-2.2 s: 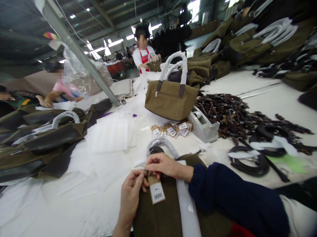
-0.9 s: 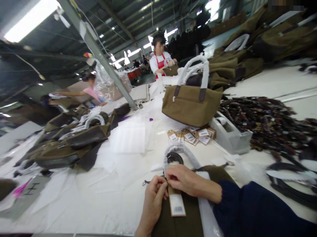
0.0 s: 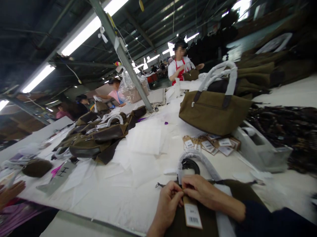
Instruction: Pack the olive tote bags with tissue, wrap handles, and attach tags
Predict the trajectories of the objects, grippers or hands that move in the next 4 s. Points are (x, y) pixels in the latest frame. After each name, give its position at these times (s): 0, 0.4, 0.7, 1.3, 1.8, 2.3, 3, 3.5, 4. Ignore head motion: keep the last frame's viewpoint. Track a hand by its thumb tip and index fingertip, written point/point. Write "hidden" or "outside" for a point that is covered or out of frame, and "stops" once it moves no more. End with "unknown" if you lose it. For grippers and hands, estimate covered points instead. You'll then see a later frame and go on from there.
olive tote bag with wrapped handles: (208, 217) (208, 217) (228, 235) outside outside hidden hidden outside outside
brown hang tag with barcode: (192, 213) (197, 211) (197, 211) (200, 214) (201, 216) outside outside outside outside
left hand: (182, 192)/(181, 195) (176, 185)/(174, 183) (185, 164)/(180, 163) (191, 161)/(186, 161) (192, 162)/(189, 164) (199, 152)/(199, 149) (183, 161)/(182, 155) (176, 156)/(163, 134) (191, 177)/(191, 168)
right hand: (183, 191)/(187, 194) (203, 183)/(198, 178) (244, 208)/(239, 203) (252, 220)/(249, 218) (253, 221)/(249, 221) (254, 201)/(250, 181) (237, 186)/(229, 182) outside outside

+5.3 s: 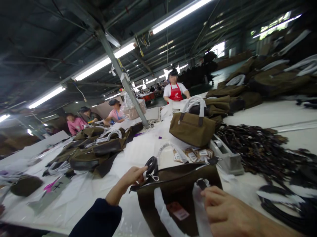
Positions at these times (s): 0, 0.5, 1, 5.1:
olive tote bag with wrapped handles: (178, 201) (182, 202) (189, 184) hidden
left hand: (148, 167)/(145, 177) (164, 176)/(160, 163) (167, 170)/(168, 169) unknown

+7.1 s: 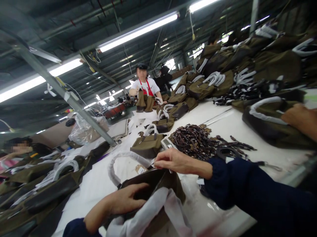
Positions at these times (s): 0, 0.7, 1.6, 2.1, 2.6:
olive tote bag with wrapped handles: (149, 201) (146, 194) (157, 191) (157, 194) (157, 197)
brown hang tag with barcode: hidden hidden (136, 232) outside outside
left hand: (148, 204)/(154, 188) (152, 203)/(157, 179) (148, 203)/(151, 198) unknown
right hand: (156, 165)/(157, 169) (153, 194)/(158, 192) (147, 196)/(151, 204) unknown

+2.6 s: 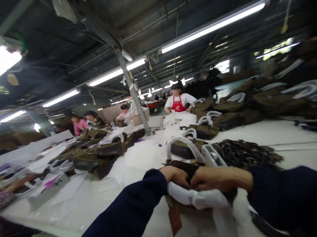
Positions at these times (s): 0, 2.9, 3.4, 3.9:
olive tote bag with wrapped handles: (198, 194) (188, 185) stops
brown hang tag with barcode: (175, 219) (171, 205) stops
left hand: (190, 193)/(185, 190) outside outside outside

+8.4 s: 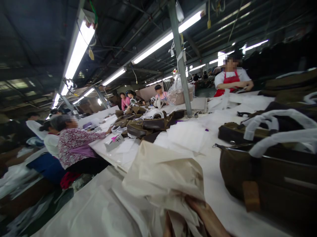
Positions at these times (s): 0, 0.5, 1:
large beige tissue paper sheet: (166, 184) (163, 183) (159, 182)

